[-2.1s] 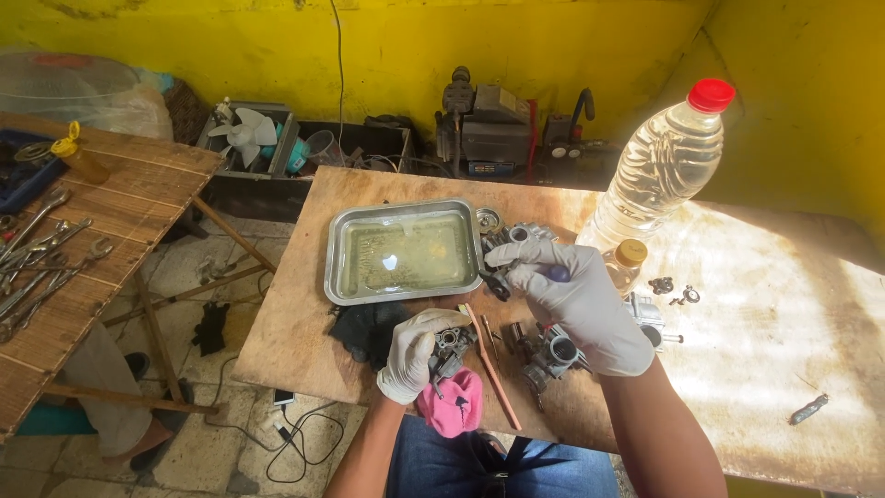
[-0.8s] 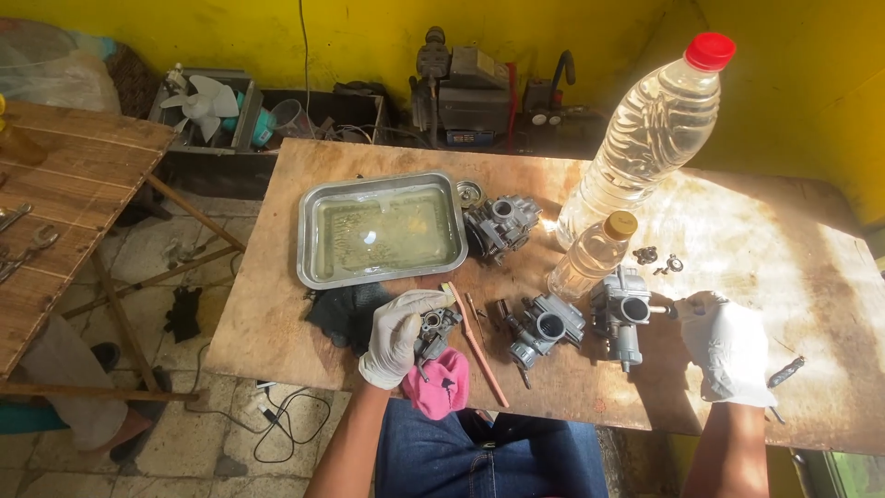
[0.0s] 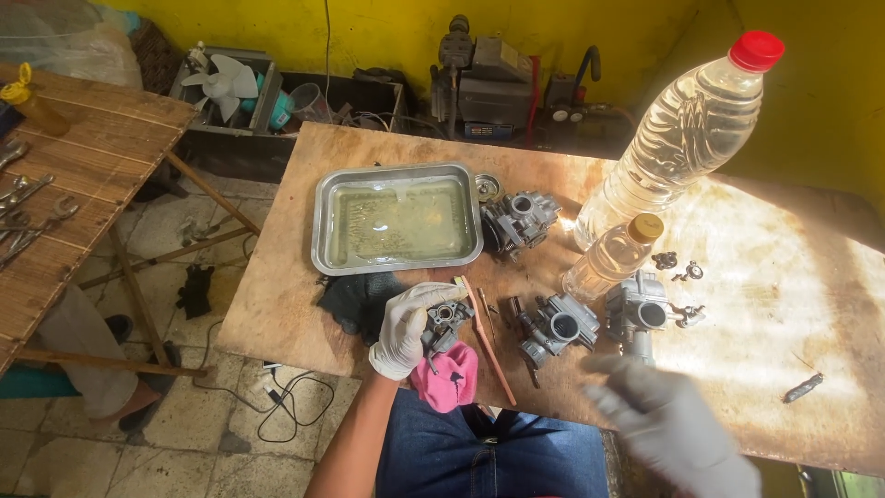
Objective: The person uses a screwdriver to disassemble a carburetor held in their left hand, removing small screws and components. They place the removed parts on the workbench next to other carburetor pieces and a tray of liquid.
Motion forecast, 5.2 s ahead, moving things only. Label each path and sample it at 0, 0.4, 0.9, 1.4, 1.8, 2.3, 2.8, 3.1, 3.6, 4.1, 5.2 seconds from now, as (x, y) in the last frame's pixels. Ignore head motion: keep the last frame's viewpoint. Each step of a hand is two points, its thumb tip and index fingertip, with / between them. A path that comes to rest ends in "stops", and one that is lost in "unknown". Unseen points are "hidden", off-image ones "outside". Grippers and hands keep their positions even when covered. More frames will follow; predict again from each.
purple-handled screwdriver: hidden hidden (530, 345) (523, 361) (546, 373) (597, 400) (578, 391) (493, 383) (517, 390) (516, 395) (531, 400)
left hand: (422, 308)/(461, 293) (416, 324)/(458, 282) (397, 334)/(440, 263) (419, 317)/(456, 291) (431, 331)/(459, 289) (475, 363)/(453, 270) (471, 358)/(455, 268) (422, 335)/(439, 262) (422, 317)/(432, 258) (440, 345)/(454, 269) (437, 325)/(449, 273)
right hand: (587, 397)/(578, 376) (465, 359)/(469, 320) (447, 356)/(444, 324) (453, 337)/(441, 327) (475, 370)/(461, 342) (554, 364)/(539, 353) (535, 362)/(524, 345) (468, 373)/(465, 332) (475, 363)/(460, 332) (483, 380)/(481, 346) (505, 378)/(496, 353)

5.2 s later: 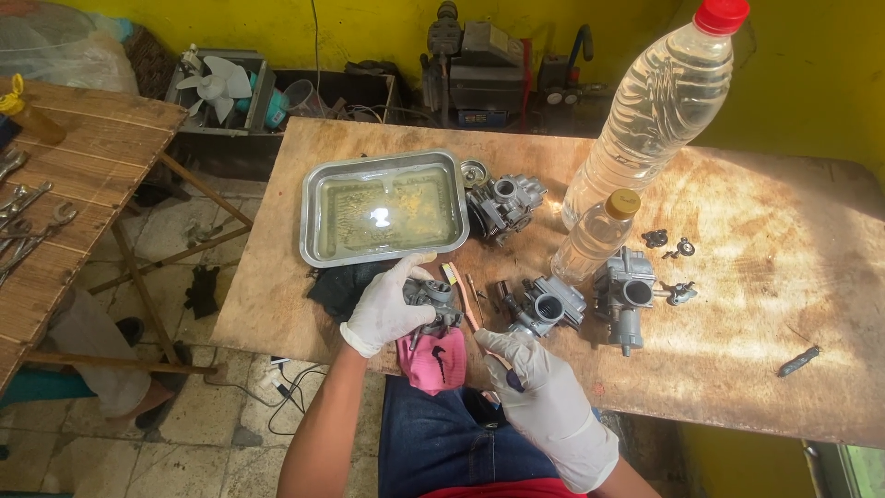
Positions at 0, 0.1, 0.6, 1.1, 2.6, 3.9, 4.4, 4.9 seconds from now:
grey carburetor with black cap: (431, 304) (426, 303) (420, 292) (427, 290) (441, 318) (440, 318) (454, 315) (445, 312)
purple-handled screwdriver: (517, 382) (516, 381) (511, 384) (507, 384) (484, 297) hidden (467, 286) (468, 281)
left hand: (426, 312)/(437, 260) (424, 312)/(430, 259) (409, 311)/(424, 251) (411, 301)/(417, 240) (453, 337)/(466, 267) (453, 329)/(467, 278) (480, 314)/(474, 288) (473, 308)/(466, 280)
right hand: (492, 362)/(482, 336) (491, 362)/(483, 338) (486, 364)/(474, 340) (475, 369)/(468, 342) (505, 234)/(496, 285) (450, 228)/(434, 259) (501, 210)/(467, 250) (503, 224)/(471, 264)

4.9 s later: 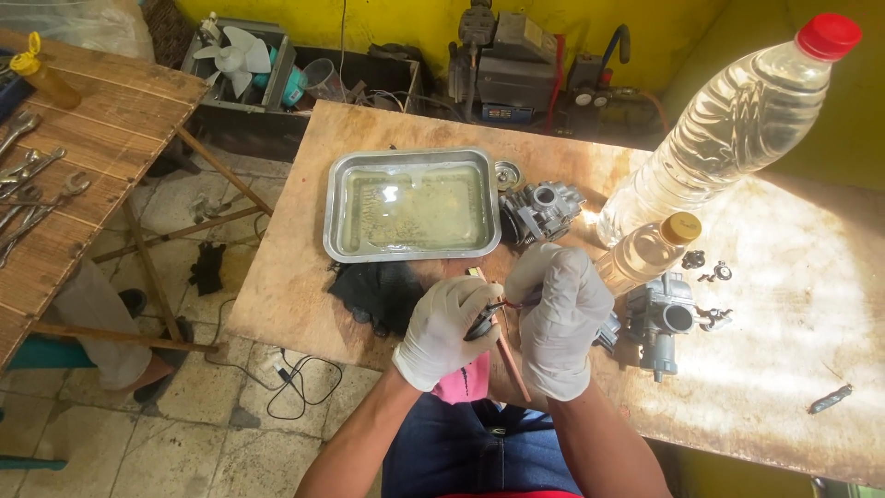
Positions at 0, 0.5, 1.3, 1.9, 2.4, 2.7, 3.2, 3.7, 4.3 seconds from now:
purple-handled screwdriver: (514, 300) (511, 292) (495, 288) (491, 288) (487, 287) (490, 297) (516, 297) (523, 308) (529, 320)
left hand: (503, 320)/(499, 292) (491, 307)/(490, 286) (489, 305)/(488, 284) (484, 297)/(480, 288) (486, 305)/(484, 291) (490, 312)/(490, 282) (488, 330)/(500, 272) (485, 315)/(492, 298) (478, 337)/(492, 300)
right hand: (559, 244)/(519, 282) (538, 230)/(498, 275) (533, 237)/(500, 283) (486, 248)/(480, 299) (486, 245)/(482, 262) (503, 299)/(528, 295) (532, 292)/(555, 313) (539, 315)/(560, 336) (549, 339)/(539, 318)

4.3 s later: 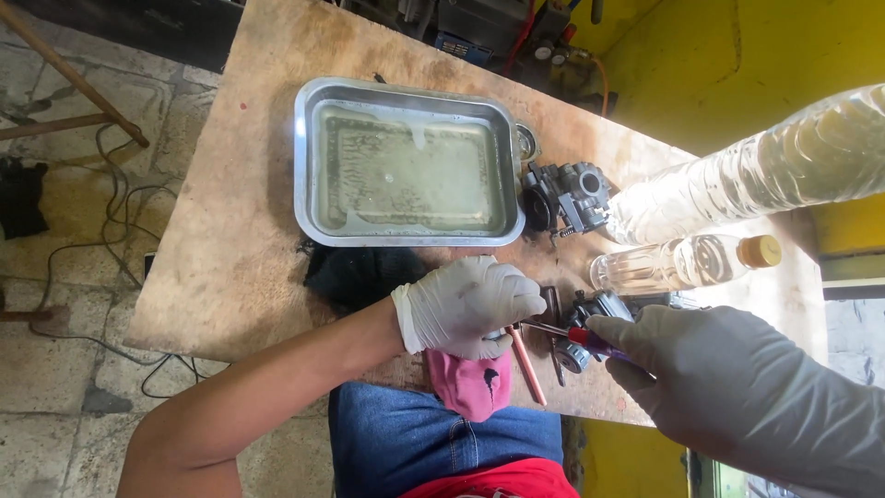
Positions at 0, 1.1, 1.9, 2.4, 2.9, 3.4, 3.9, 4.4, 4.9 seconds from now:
grey carburetor with black cap: (491, 329) (483, 324) (484, 322) (486, 321) (492, 317) (497, 310) (526, 341) (526, 340) (507, 322)
purple-handled screwdriver: (585, 338) (564, 329) (563, 306) (558, 298) (619, 334) (618, 334) (624, 340) (648, 346) (634, 331)
left hand: (498, 342)/(533, 308) (496, 323)/(517, 304) (495, 327)/(525, 303) (501, 323)/(527, 306) (518, 323)/(534, 306) (515, 324)/(535, 294) (575, 357)/(597, 327) (572, 353)/(603, 319) (525, 335)/(548, 308)
right hand: (614, 364)/(597, 336) (600, 363)/(582, 320) (729, 306)/(641, 361) (616, 358)/(611, 384) (744, 389)/(637, 332) (655, 338)/(628, 308) (598, 333)/(609, 306) (612, 333)/(620, 312) (607, 302)/(646, 273)

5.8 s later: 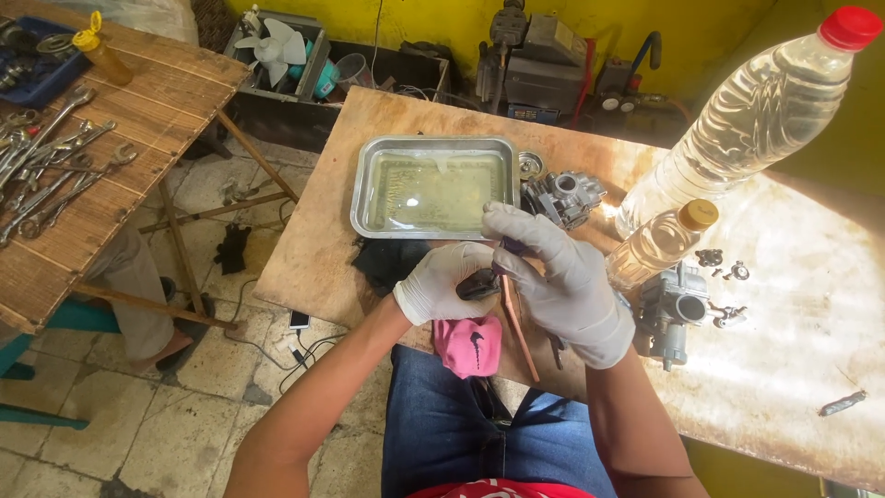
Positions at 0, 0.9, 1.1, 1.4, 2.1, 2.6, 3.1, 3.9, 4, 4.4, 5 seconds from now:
purple-handled screwdriver: (513, 250) (510, 261) (512, 261) (511, 259) (508, 261) (510, 269) (512, 278) (496, 262) (507, 265) stops
left hand: (500, 295)/(508, 269) (500, 300)/(506, 271) (494, 297)/(502, 271) (496, 299)/(501, 270) (505, 300)/(523, 272) (495, 297)/(492, 278) (496, 295)/(499, 270) stops
right hand: (495, 252)/(493, 216) (497, 253)/(489, 225) (498, 252)/(499, 217) (500, 247)/(498, 210) (489, 263)/(486, 236) (489, 233)/(484, 287) (519, 224)/(502, 256) (481, 211)/(465, 245) (535, 199)/(500, 225) (535, 201)/(500, 244) (534, 204)/(498, 241)

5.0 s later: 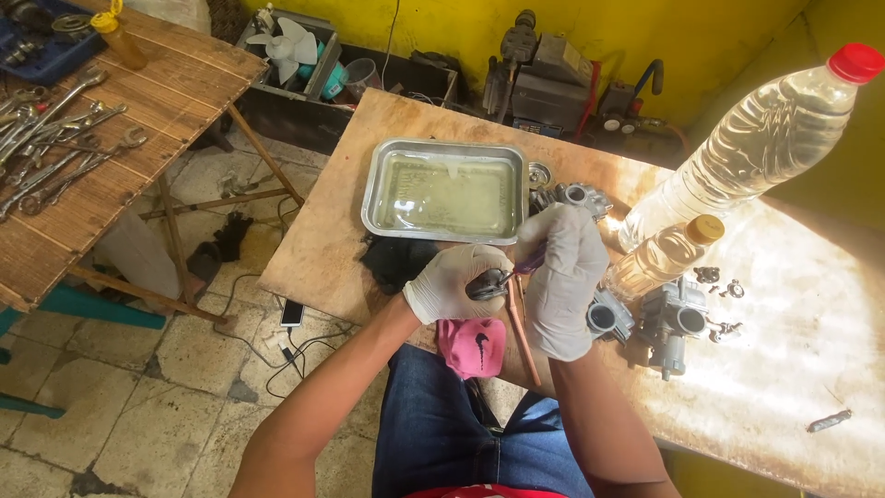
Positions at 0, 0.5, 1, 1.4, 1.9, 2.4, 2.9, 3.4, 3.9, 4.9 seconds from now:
right hand: (561, 207)/(521, 241) (565, 207)/(527, 240) (525, 217)/(519, 247) (533, 208)/(523, 231) (582, 193)/(545, 220) (538, 217)/(514, 230) (562, 212)/(525, 241) (501, 231)/(506, 221) (525, 243)/(522, 225) (525, 240)/(541, 201)

